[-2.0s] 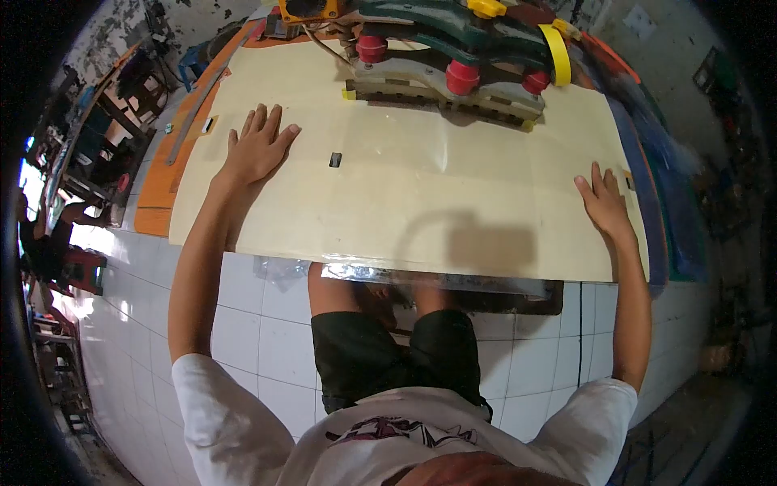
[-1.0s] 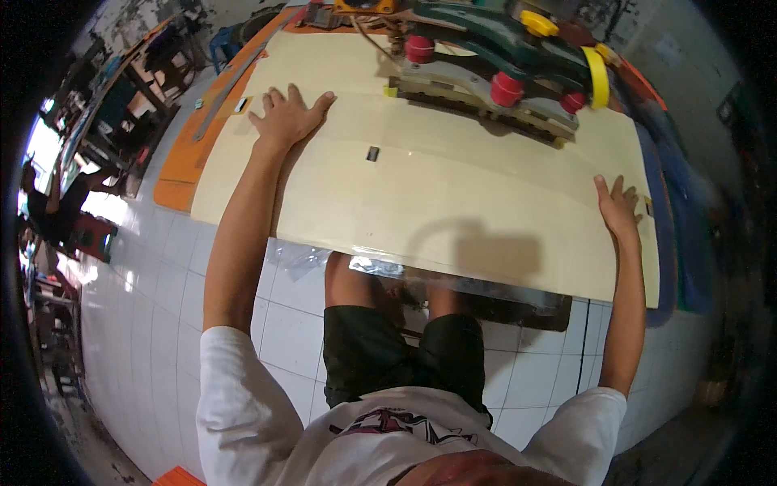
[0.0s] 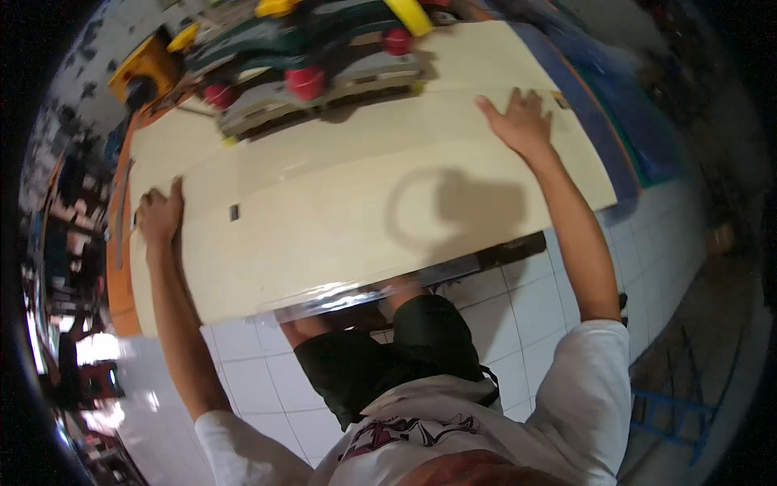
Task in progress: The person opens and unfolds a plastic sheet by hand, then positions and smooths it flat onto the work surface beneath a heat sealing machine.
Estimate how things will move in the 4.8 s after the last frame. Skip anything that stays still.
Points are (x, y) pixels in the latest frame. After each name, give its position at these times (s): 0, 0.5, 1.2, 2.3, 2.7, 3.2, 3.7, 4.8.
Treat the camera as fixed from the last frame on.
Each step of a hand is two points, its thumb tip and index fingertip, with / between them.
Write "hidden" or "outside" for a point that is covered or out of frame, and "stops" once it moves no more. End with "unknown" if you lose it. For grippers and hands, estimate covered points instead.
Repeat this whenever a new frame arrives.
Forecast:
large clear plastic sheet: (352, 200) (361, 196) (363, 203) (374, 202) (366, 205) (361, 210) (362, 205) (367, 201)

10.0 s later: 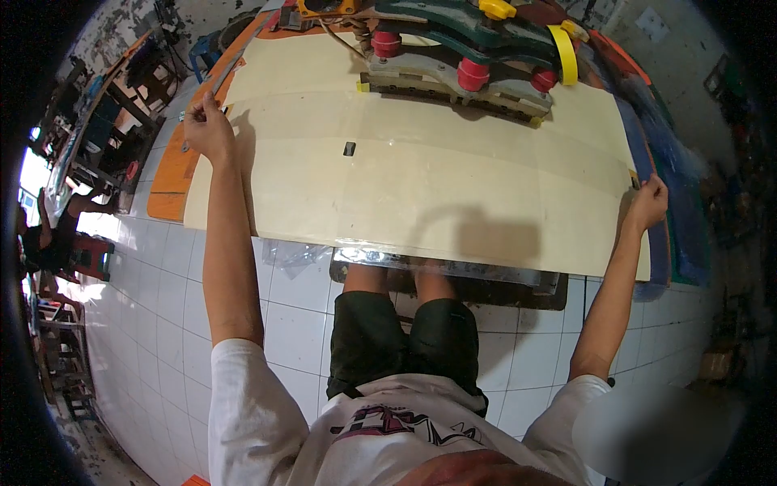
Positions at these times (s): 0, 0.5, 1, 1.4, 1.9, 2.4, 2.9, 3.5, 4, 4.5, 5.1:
large clear plastic sheet: (439, 190) (442, 189) (442, 190) (441, 189) (439, 187) (442, 189) (452, 196) (449, 197) (447, 196) (487, 210) (495, 223)
left hand: (210, 92)/(211, 103) (212, 92)/(214, 99) (213, 90)/(216, 96) (214, 89)/(217, 94) (223, 84)/(225, 88) (159, 237)/(211, 217) (252, 482)/(273, 441) (348, 154)/(338, 177) (342, 111)/(340, 89) (343, 127)/(341, 124) (309, 126)/(294, 131)
right hand: (654, 177)/(651, 176) (653, 179)/(651, 176) (652, 178)/(649, 176) (637, 174)/(640, 177) (616, 175)/(634, 179) (615, 178)/(633, 177) (653, 262)/(653, 248) (579, 163)/(588, 136) (565, 171)/(570, 158) (692, 217)/(680, 213) (677, 217)/(664, 218)

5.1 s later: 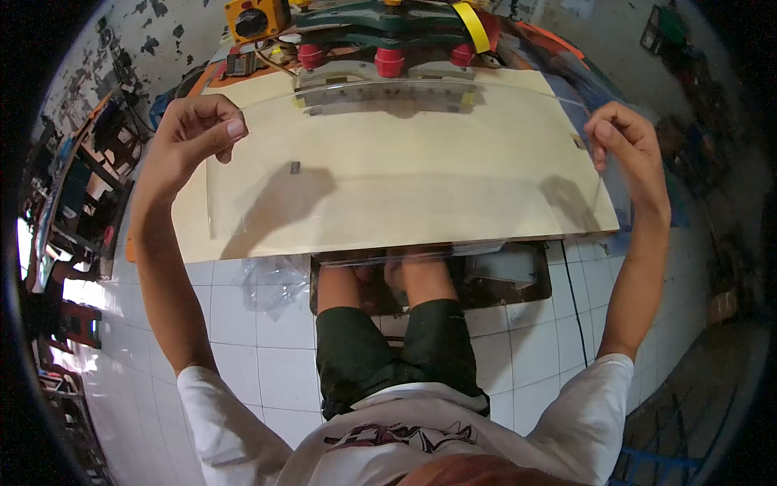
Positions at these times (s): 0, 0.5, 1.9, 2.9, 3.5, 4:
large clear plastic sheet: (407, 170) (399, 210) (382, 209) (387, 207) (380, 205) (377, 199)
left hand: (241, 125)/(232, 134) (299, 173)/(296, 138) (369, 168)/(363, 138) (288, 137)/(279, 117) (299, 132)/(285, 111) (300, 131)/(285, 110)
right hand: (599, 123)/(591, 133) (514, 171)/(506, 136) (417, 163)/(406, 141) (482, 125)/(493, 106) (483, 124)/(491, 105) unknown

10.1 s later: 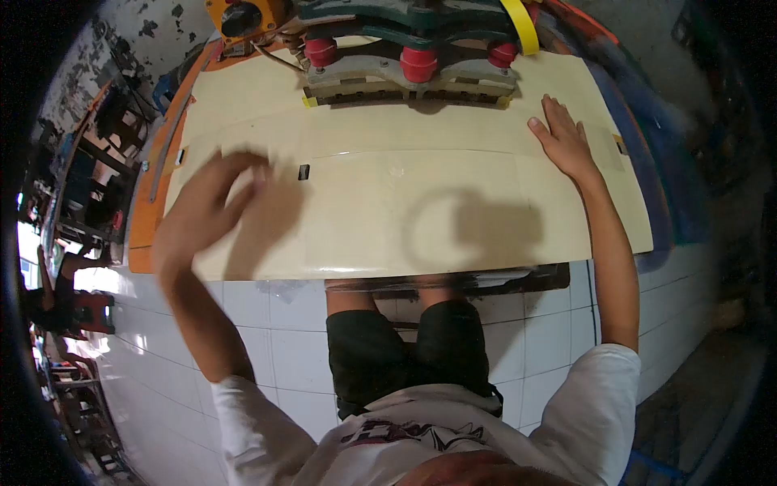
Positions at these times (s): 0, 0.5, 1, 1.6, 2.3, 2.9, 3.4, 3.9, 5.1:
small clear plastic piece: hidden hidden hidden hidden (682, 192) (686, 190) (688, 186) (704, 177) (561, 229)

